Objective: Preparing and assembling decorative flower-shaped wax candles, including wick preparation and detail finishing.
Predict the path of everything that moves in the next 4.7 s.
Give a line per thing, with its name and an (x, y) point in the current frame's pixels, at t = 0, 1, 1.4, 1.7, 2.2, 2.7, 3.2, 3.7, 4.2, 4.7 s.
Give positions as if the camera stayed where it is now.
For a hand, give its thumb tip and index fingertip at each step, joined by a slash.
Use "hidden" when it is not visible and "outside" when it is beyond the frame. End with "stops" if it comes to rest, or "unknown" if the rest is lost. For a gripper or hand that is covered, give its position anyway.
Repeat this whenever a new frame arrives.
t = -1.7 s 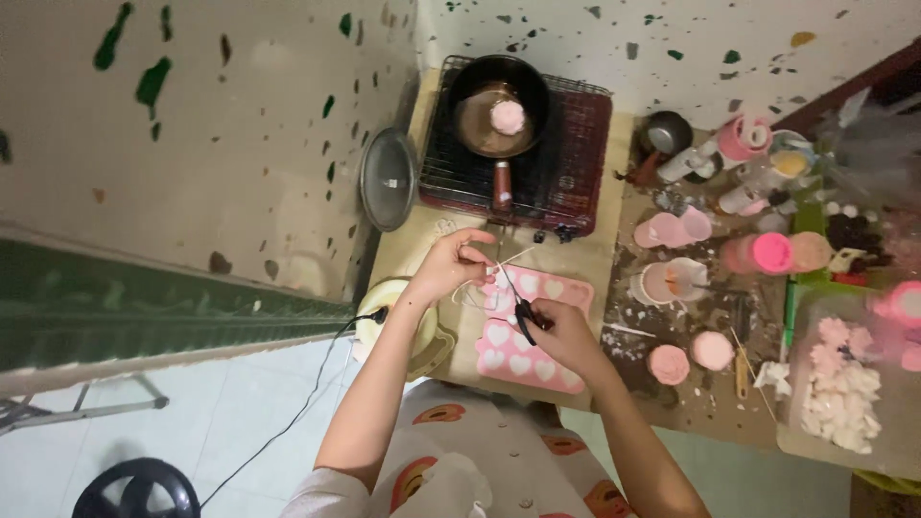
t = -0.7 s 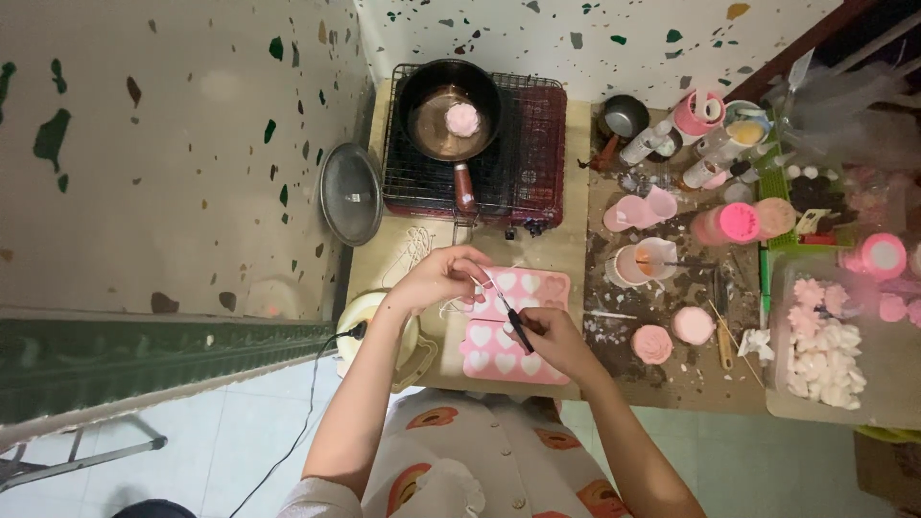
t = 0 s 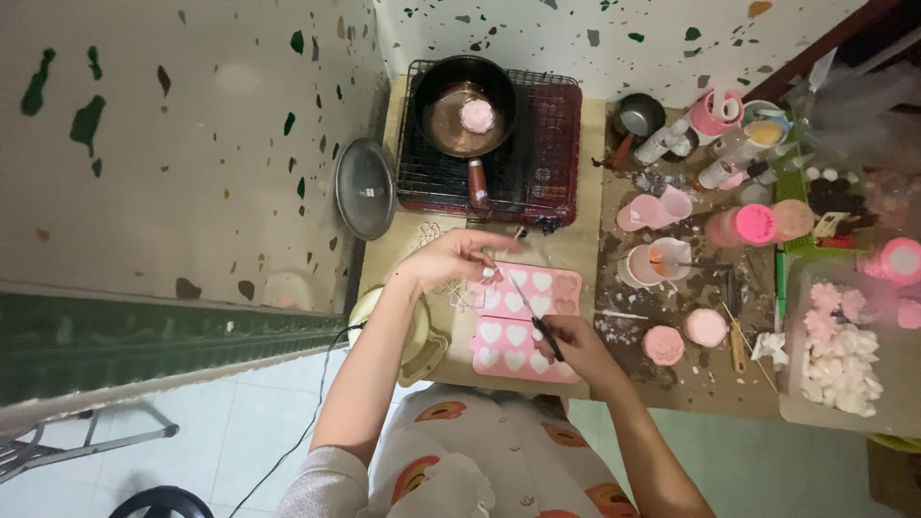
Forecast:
black-handled scissors: (538, 324) (497, 307) (458, 284) (519, 279) (700, 383) (693, 373) (686, 364) stops
short white candle wick: (507, 248) (485, 231) (439, 214) (401, 204) (611, 329) (713, 357) (733, 367) (716, 375) (770, 323) (852, 324)
pink silicone flower mold: (663, 345) (663, 345) (663, 345) (663, 345) (663, 345) (663, 345) (663, 345) (662, 329) (750, 311) (835, 324)
left hand: (483, 282)/(515, 254) (474, 262)/(493, 227) (430, 243)/(444, 211) (417, 222)/(400, 188) (596, 327)/(601, 287) (721, 349)/(715, 322) (716, 305)/(709, 288) (645, 333)/(640, 314) (708, 310)/(697, 306) (779, 320)/(768, 310)
right hand: (537, 337)/(539, 346) (503, 322)/(513, 330) (466, 294)/(479, 298) (518, 295)/(529, 297) (700, 386)/(709, 394) (709, 361)/(700, 354) (738, 380)/(730, 371) (730, 379)/(721, 376) (778, 334)/(771, 326) (860, 333)/(871, 325)

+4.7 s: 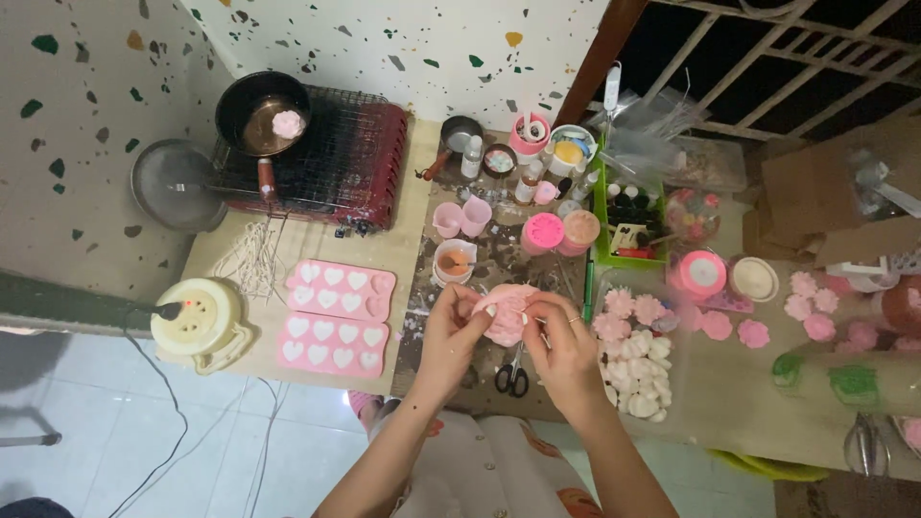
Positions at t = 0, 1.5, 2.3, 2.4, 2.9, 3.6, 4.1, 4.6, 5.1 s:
short white candle wick: (521, 312) hidden hidden hidden hidden hidden hidden hidden (532, 296)
pink silicone flower mold: (507, 312) (503, 328) (511, 307) (512, 294) (501, 273) (501, 274) (511, 284) (530, 289) (538, 287)
left hand: (489, 312)/(481, 303) (490, 324)/(485, 320) (495, 312)/(489, 310) (490, 314)/(486, 311) (415, 360)/(413, 359) (435, 368)/(435, 361) (481, 324)/(484, 323) (508, 293)/(513, 292) (521, 298)/(527, 295)
right hand: (530, 321)/(533, 312) (508, 340)/(509, 331) (522, 313)/(523, 308) (522, 300)/(522, 300) (508, 282)/(509, 275) (510, 290)/(512, 274) (528, 283)/(530, 280) (533, 317)/(533, 307) (536, 304)/(546, 302)

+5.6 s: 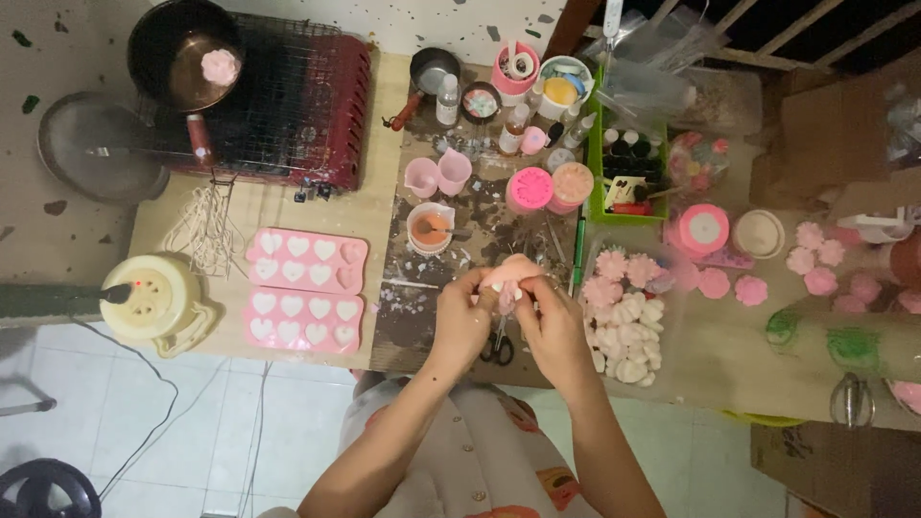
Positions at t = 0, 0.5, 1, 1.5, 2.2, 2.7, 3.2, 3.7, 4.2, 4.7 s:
pink silicone flower mold: (511, 276) (504, 277) (501, 270) (498, 278) (504, 279) (501, 289) (489, 237) stops
pale pink wax-filled flower mold: (492, 297) (492, 297) (492, 297) (492, 297) (492, 297) (492, 297) (492, 297) (490, 289) (469, 315) (470, 377)
left hand: (495, 284)/(500, 278) (484, 269)/(484, 270) (488, 280)/(483, 260) (484, 275)/(480, 260) (486, 274)/(489, 270) (480, 284)/(485, 285) (404, 328)/(421, 323) (405, 329)/(415, 341) (471, 314)/(472, 305) (476, 367)/(479, 354)
right hand: (520, 295)/(523, 287) (562, 287)/(565, 278) (497, 295)/(515, 288) (521, 290)/(522, 286) (513, 289)/(515, 274) (518, 291)/(519, 282) (498, 244)/(505, 236) (488, 294)/(505, 281) (479, 340)/(499, 294) (507, 368)/(512, 383)

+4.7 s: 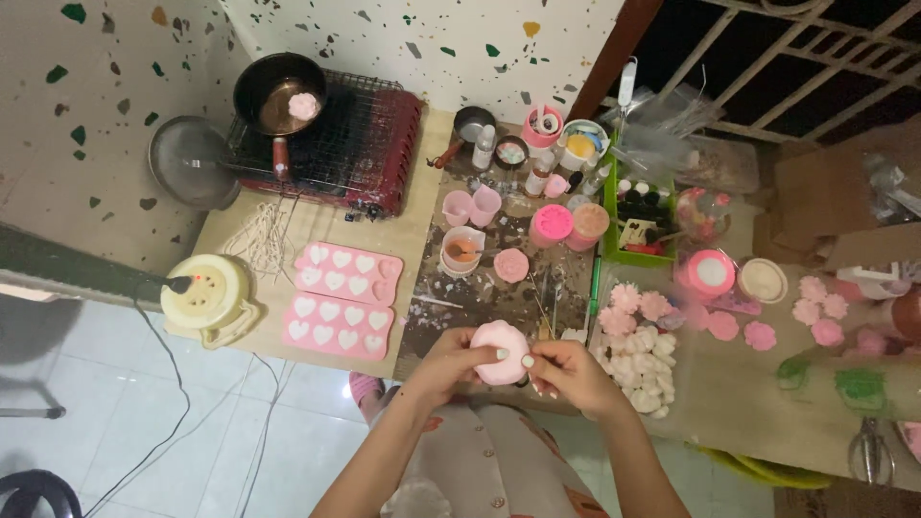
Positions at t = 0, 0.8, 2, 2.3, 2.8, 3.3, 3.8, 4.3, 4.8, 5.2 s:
pale pink wax-filled flower mold: (499, 353) (381, 350) (424, 279) (423, 275) (426, 290) (428, 300) (433, 307) (427, 300) (431, 299) (429, 280)
small metal stirring spoon: (473, 253) (457, 236) (474, 231) (451, 233) stops
left hand: (501, 353)/(503, 347) (376, 351)/(378, 342) (413, 279)/(417, 269) (411, 278)/(414, 255) (409, 290)/(421, 274) (413, 301)/(424, 282) (411, 299)/(433, 285) (408, 299)/(423, 282) (414, 292)/(431, 279) (416, 277)/(435, 258)
right hand: (528, 359)/(531, 375) (457, 238)/(457, 232) (473, 223)/(476, 217) (462, 230)/(475, 241) (443, 292)/(460, 314) (439, 300)/(449, 321) (452, 316)/(469, 336) (442, 302)/(458, 327) (448, 310)/(451, 333) (438, 291)/(442, 305)

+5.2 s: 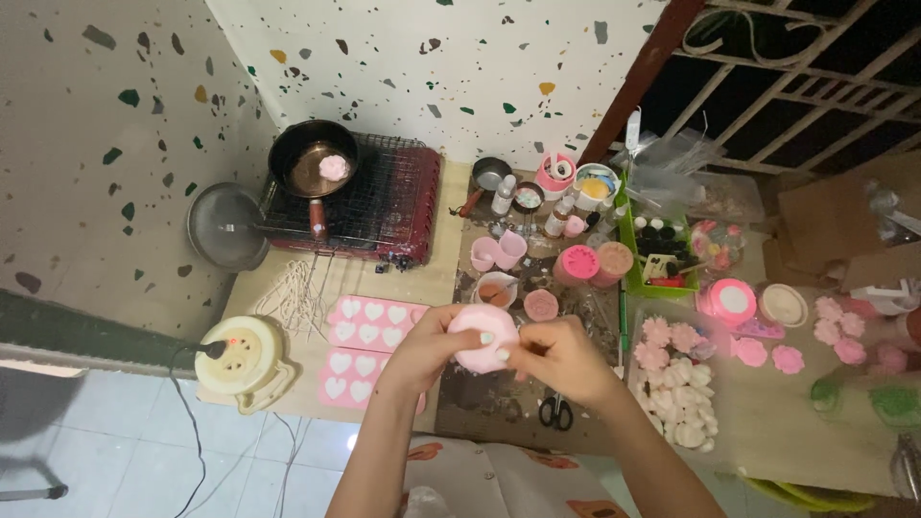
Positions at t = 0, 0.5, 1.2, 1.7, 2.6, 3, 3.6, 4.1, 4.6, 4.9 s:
pale pink wax-filled flower mold: (484, 338) (489, 365) (490, 359) (490, 376) (483, 362) (482, 354) (487, 364) (489, 348) (485, 357) (487, 357)
left hand: (483, 339)/(495, 318) (484, 377)/(514, 340) (493, 370)/(502, 334) (478, 392)/(508, 355) (482, 374)/(502, 342) (480, 364)/(500, 337) (476, 372)/(504, 337) (490, 350)/(497, 319) (488, 375)/(511, 339) (490, 374)/(512, 336)
right hand: (507, 351)/(508, 364) (524, 377)/(533, 399) (511, 365)/(528, 372) (527, 383)/(543, 406) (515, 376)/(523, 397) (505, 364)/(518, 381) (525, 383)/(522, 404) (510, 356)/(525, 368) (517, 374)/(521, 391) (509, 359)/(523, 375)

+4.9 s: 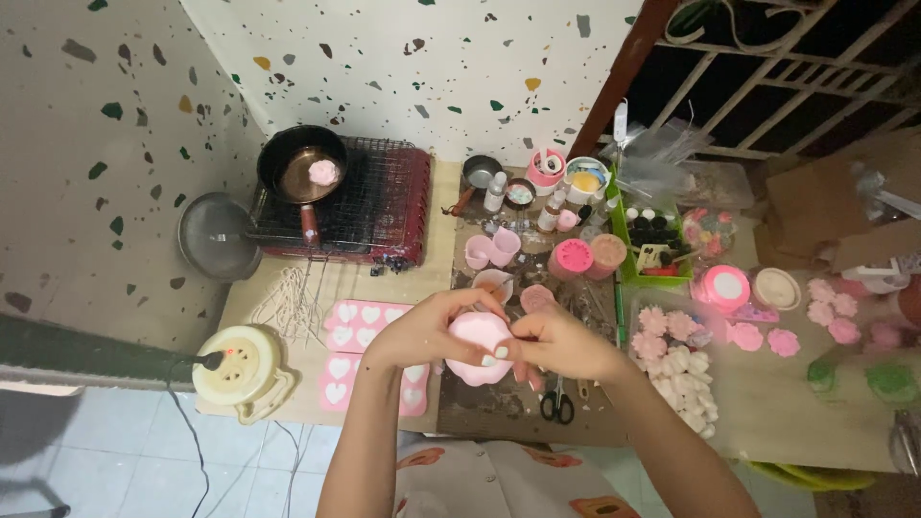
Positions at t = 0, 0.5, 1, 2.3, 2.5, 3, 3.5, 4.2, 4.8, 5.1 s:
pale pink wax-filled flower mold: (479, 348) (478, 352) (478, 334) (482, 350) (480, 355) (477, 354) (478, 366) (478, 350) (476, 369) (479, 341)
left hand: (482, 364)/(503, 326) (476, 368)/(501, 331) (476, 347)/(500, 303) (481, 366)/(502, 330) (477, 371)/(503, 333) (475, 371)/(501, 333) (471, 378)/(498, 342) (474, 362)/(488, 320) (467, 385)/(495, 351) (474, 361)/(499, 328)
right hand: (502, 350)/(517, 365) (512, 368)/(507, 381) (514, 357)/(506, 371) (503, 359)/(515, 369) (509, 366)/(519, 382) (511, 374)/(511, 386) (510, 373)/(513, 388) (499, 352)/(519, 359) (511, 382)/(516, 399) (511, 364)/(512, 381)

